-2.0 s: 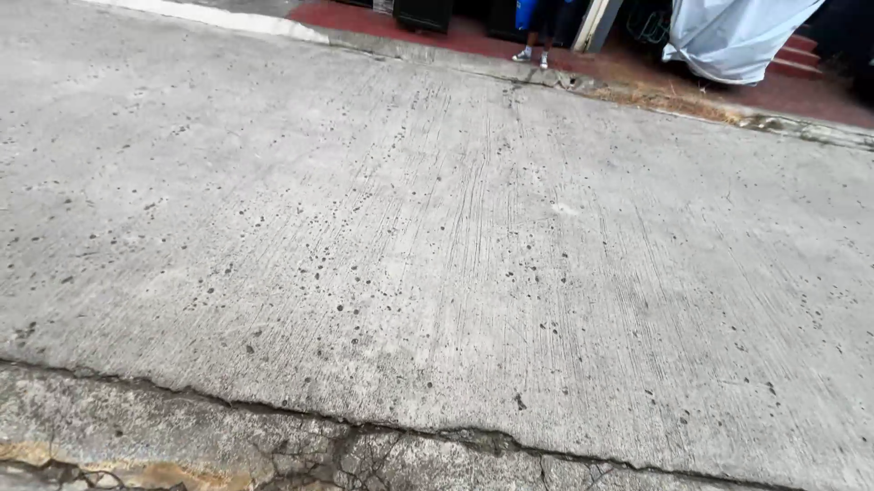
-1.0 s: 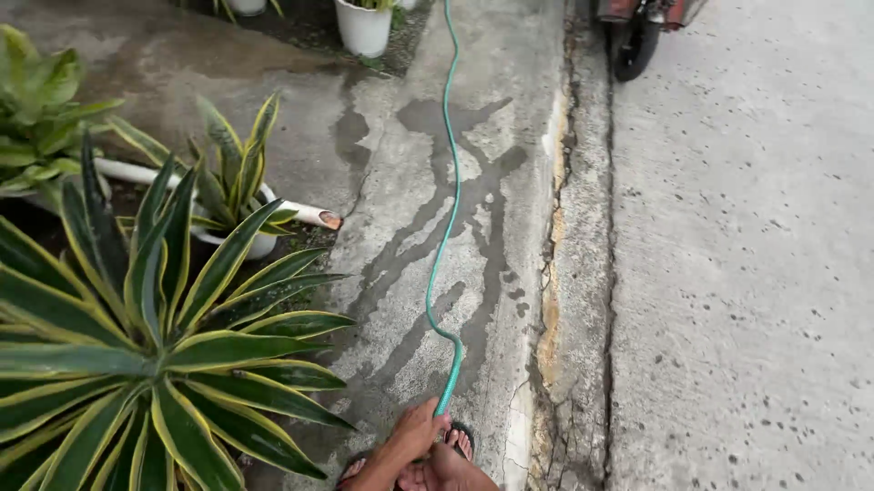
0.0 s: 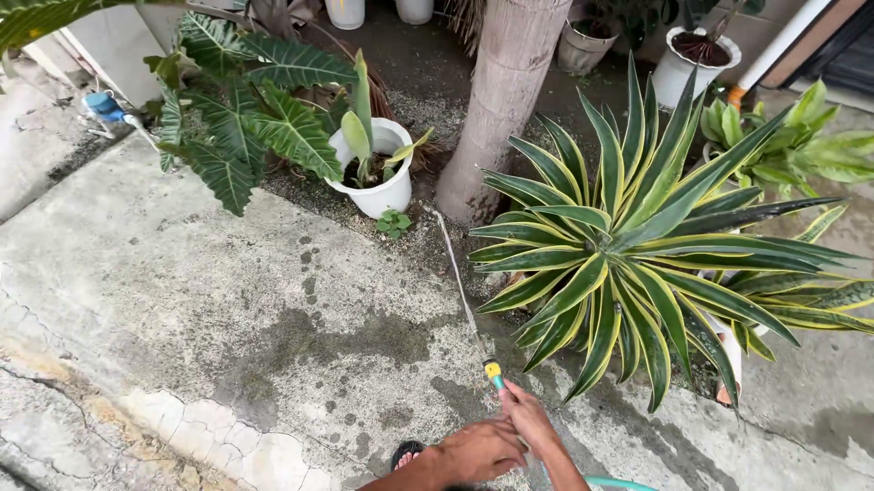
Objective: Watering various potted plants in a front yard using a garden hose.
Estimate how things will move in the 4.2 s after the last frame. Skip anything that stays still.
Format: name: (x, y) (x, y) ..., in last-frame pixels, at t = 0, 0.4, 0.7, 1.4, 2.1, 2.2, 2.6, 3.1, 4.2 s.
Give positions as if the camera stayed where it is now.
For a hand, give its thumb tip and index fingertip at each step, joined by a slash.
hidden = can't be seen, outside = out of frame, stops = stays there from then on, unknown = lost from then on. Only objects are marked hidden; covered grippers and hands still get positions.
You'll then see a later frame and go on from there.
green garden hose with yellow nozzle: (494, 374) (530, 351) (557, 337) (555, 311) (534, 314) (531, 314) (549, 305) (581, 269) (575, 259)
left hand: (506, 465)/(520, 467) (532, 356)/(531, 357) (560, 343)/(561, 341) (560, 316)/(558, 319) (539, 319)/(541, 320) (536, 322)/(539, 324) (549, 310)/(553, 313) (585, 277)/(577, 276) (582, 268)/(567, 265)
right hand: (502, 392)/(504, 384) (541, 366)/(539, 355) (570, 353)/(563, 344) (569, 321)/(563, 318) (547, 324)/(546, 319) (544, 324)/(544, 321) (560, 313)/(555, 313) (596, 275)/(580, 277) (587, 263)/(572, 268)

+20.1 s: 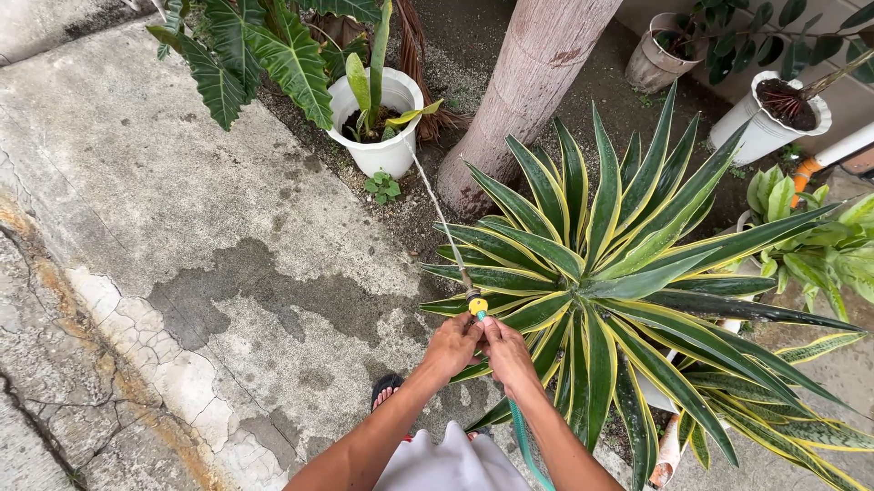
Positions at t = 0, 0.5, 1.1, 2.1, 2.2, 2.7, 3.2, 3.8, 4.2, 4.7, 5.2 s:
left hand: (480, 324)/(480, 318) (476, 322)/(479, 321) (470, 323)/(469, 317) (470, 321)/(462, 308) stops

